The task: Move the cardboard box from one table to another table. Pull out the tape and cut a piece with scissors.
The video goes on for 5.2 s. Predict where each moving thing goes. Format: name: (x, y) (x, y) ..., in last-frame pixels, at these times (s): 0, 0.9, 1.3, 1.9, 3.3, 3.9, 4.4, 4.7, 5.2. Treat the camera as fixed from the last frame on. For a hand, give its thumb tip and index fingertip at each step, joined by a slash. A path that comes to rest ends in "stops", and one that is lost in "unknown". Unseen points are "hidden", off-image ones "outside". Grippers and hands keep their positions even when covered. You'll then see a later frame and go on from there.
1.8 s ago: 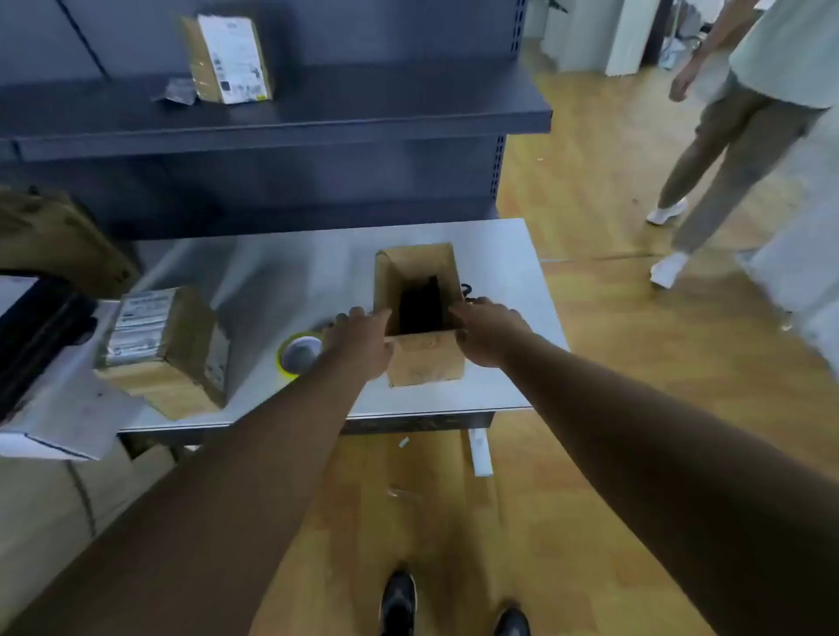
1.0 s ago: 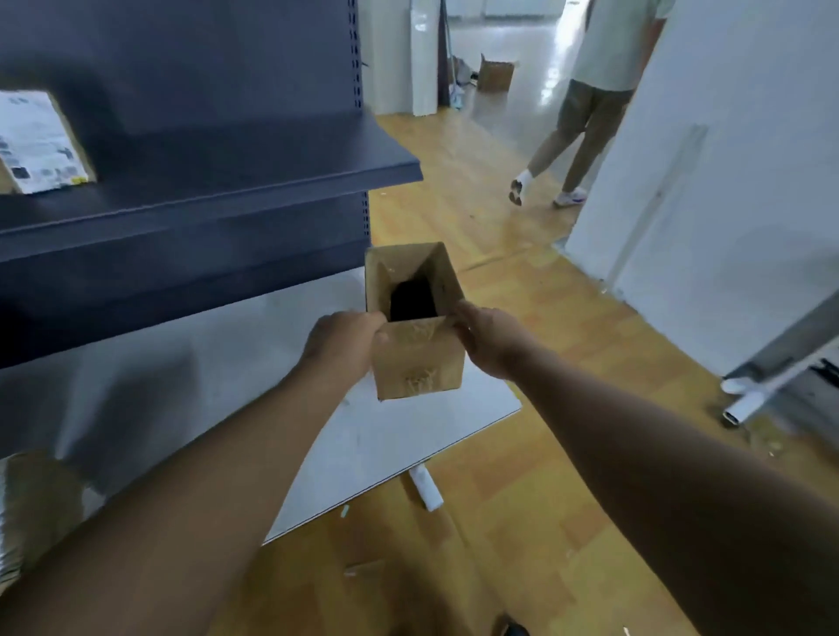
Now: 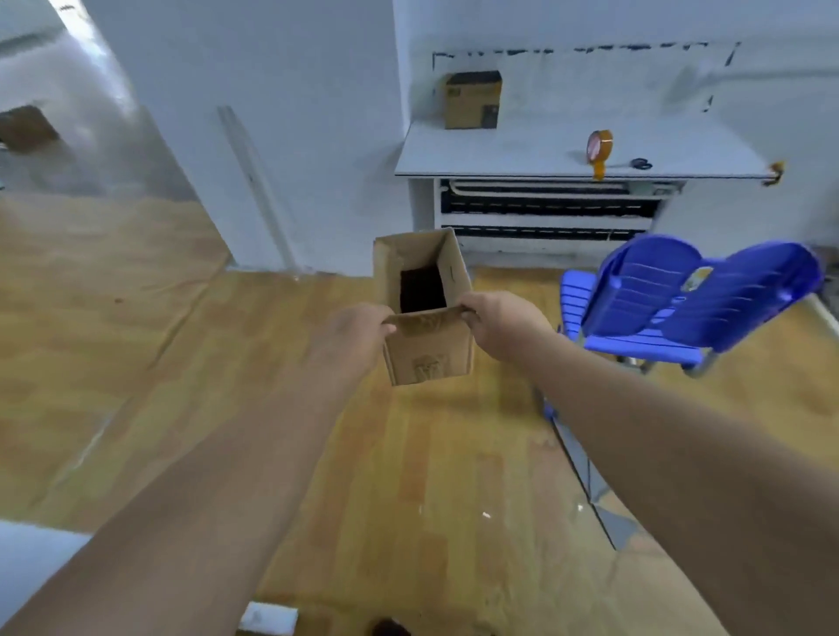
open brown cardboard box: (423, 308) (458, 173) (492, 130) (528, 100) (597, 79) (595, 94) (609, 114) stops
left hand: (390, 320)/(391, 320) (434, 169)/(433, 175) (476, 124)/(474, 130) (513, 95)/(513, 99) (587, 79)/(586, 79) (586, 89)/(586, 84) (600, 100)/(599, 95) stops
right hand: (464, 310)/(461, 313) (483, 172)/(487, 172) (516, 128)/(518, 128) (550, 98)/(549, 99) (616, 75)/(614, 77) (613, 86)/(612, 81) (635, 102)/(632, 100) stops

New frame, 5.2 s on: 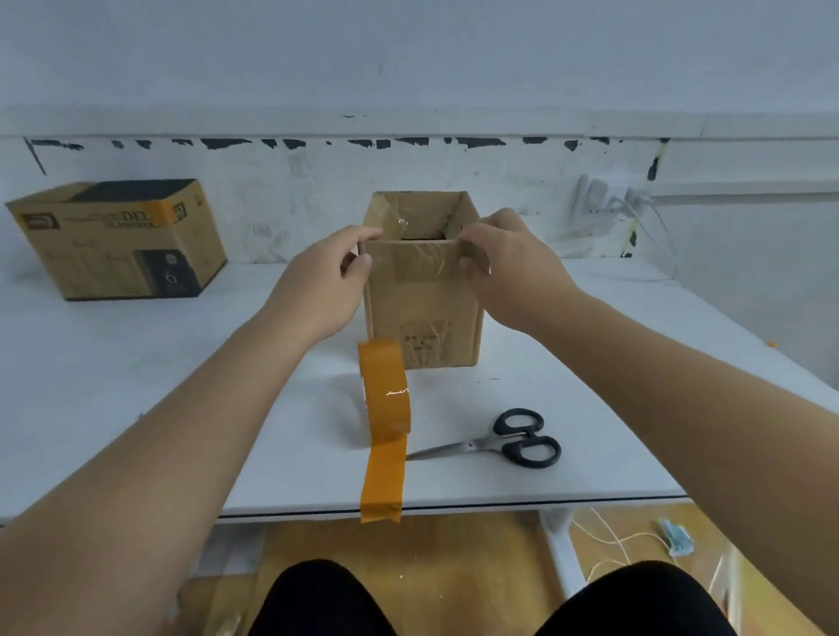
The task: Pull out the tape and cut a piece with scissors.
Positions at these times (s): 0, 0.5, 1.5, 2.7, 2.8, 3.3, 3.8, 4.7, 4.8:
roll of orange tape: (384, 391) (384, 391) (383, 396) (388, 395) (386, 399) (362, 411) (374, 403) (373, 407) (374, 418)
left hand: (369, 252)/(380, 226) (369, 416)/(374, 367) (372, 525)/(383, 526) (372, 531)/(385, 546) (384, 552)/(394, 582) (356, 613)/outside (355, 598)/(369, 635) (373, 531)/(385, 542) (373, 539)/(386, 549)
right hand: (469, 254)/(459, 242) (463, 290)/(442, 240) (386, 428)/(389, 420) (389, 432)/(417, 433) (388, 436)/(415, 437) (373, 454)/(399, 451) (376, 447)/(404, 445) (383, 454)/(397, 412) (405, 453)/(415, 408)

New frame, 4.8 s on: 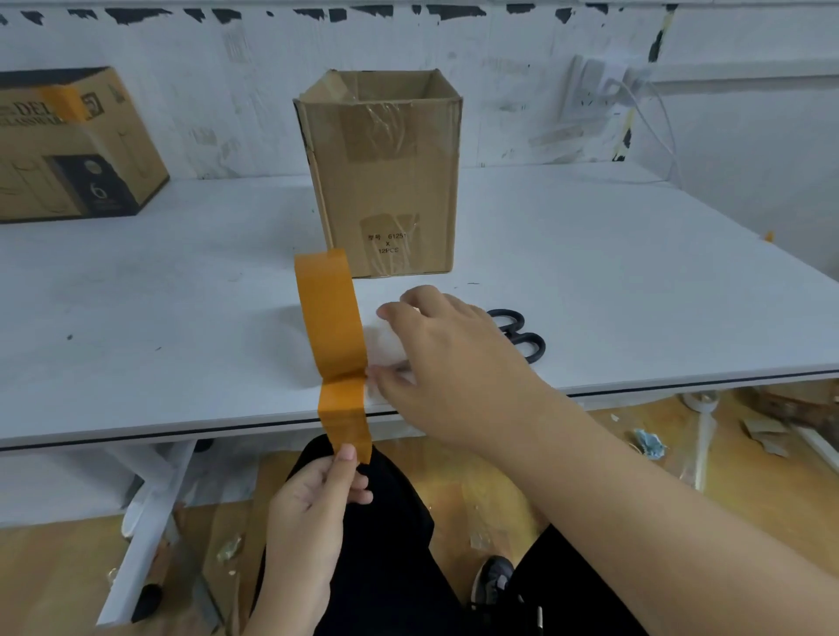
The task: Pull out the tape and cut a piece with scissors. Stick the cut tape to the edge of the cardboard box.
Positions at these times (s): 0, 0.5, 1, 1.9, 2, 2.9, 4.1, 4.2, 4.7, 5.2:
black-handled scissors: (510, 338) (510, 338) (471, 351) (499, 451) (496, 450) (436, 445) (475, 330) stops
small piece of orange tape: hidden hidden hidden hidden hidden (344, 467) (295, 287) (313, 260) (296, 98) outside
left hand: (344, 450)/(361, 460) (345, 460)/(364, 475) (355, 467)/(366, 470) (366, 472)/(365, 462) (363, 473)/(367, 466) (356, 475)/(365, 475) (317, 275)/(325, 286) (331, 272)/(339, 255) (260, 108)/(256, 27) (290, 101)/(312, 43)
right hand: (370, 356)/(381, 311) (463, 320)/(451, 301) (502, 336)/(484, 318) (507, 471)/(514, 433) (508, 470)/(515, 433) (441, 450)/(469, 426) (402, 277)/(386, 249) (327, 268)/(324, 231) (319, 92)/(345, 148) (324, 7)/outside

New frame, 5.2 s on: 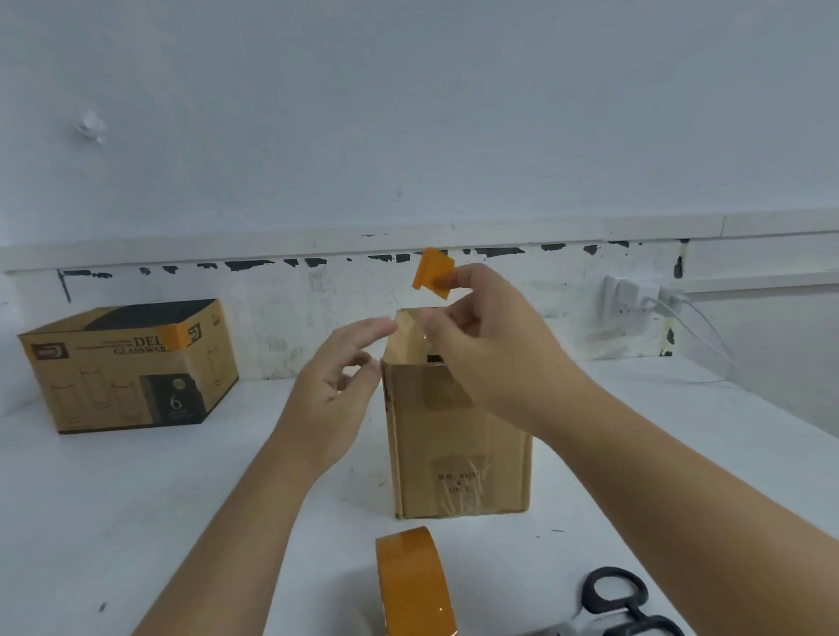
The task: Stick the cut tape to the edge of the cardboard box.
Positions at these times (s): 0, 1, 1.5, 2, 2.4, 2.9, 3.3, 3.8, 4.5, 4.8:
small piece of orange tape: (434, 271) (419, 327) (415, 328) (412, 333) (405, 340) (406, 332) (405, 331) (409, 314) (403, 407) (403, 420)
left hand: (375, 357)/(404, 323) (408, 381)/(431, 362) (415, 393)/(428, 363) (413, 400)/(428, 360) (414, 405)/(430, 362) (413, 395)/(427, 358) (411, 384)/(429, 357) (407, 374)/(399, 346) (398, 404)/(403, 388) (394, 410)/(411, 395)
right hand: (422, 306)/(429, 286) (416, 378)/(417, 327) (418, 382)/(416, 329) (417, 394)/(413, 333) (414, 404)/(407, 328) (415, 394)/(403, 332) (418, 375)/(402, 330) (418, 352)/(407, 323) (417, 414)/(409, 412) (413, 408)/(418, 431)

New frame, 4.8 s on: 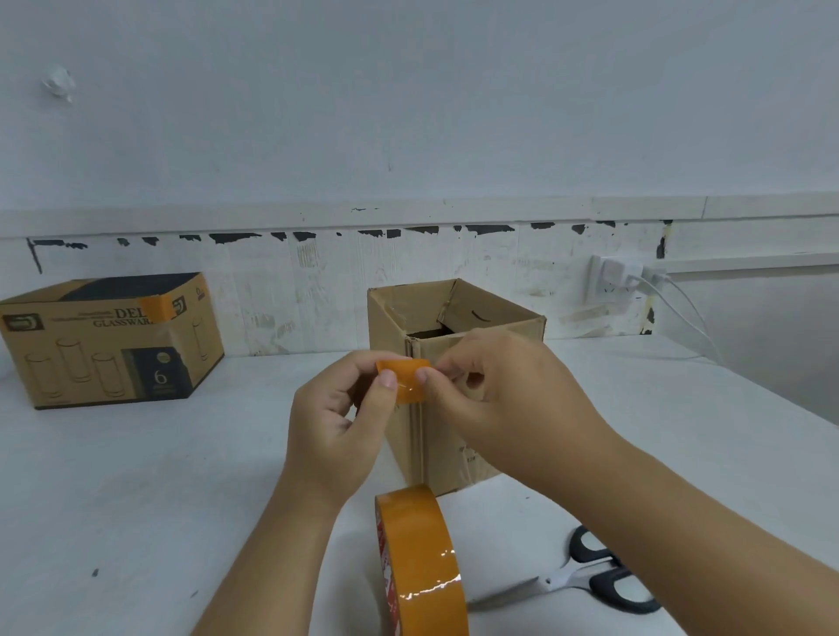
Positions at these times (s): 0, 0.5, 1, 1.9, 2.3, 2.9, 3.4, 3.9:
small piece of orange tape: (404, 380) (411, 368) (409, 367) (408, 359) (397, 361) (404, 357) (405, 357) (397, 351)
left hand: (395, 370)/(412, 355) (398, 361)/(408, 359) (394, 356)/(407, 352) (388, 350)/(393, 343) (378, 352)/(383, 351) (386, 344)/(393, 344) (391, 352)/(391, 333) (392, 344)/(407, 312)
right hand: (414, 367)/(417, 392) (420, 352)/(433, 384) (423, 345)/(442, 381) (424, 346)/(440, 362) (414, 346)/(430, 359) (411, 341)/(441, 365) (407, 367)/(444, 371) (405, 345)/(425, 321)

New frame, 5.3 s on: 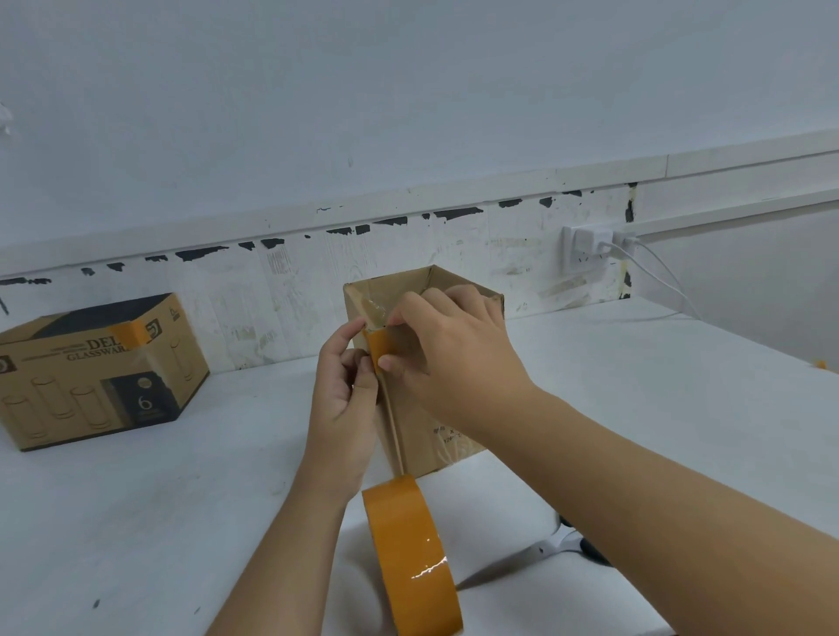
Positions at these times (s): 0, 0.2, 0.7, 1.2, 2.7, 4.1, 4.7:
left hand: (365, 356)/(372, 320) (367, 357)/(373, 319) (364, 344)/(375, 313) (372, 363)/(367, 312) (369, 328)/(377, 308) (376, 361)/(377, 349) (385, 361)/(375, 349)
right hand: (378, 356)/(390, 323) (381, 363)/(390, 325) (378, 350)/(390, 326) (379, 363)/(391, 325) (389, 322)/(381, 322) (395, 347)/(392, 322) (393, 344)/(393, 322)

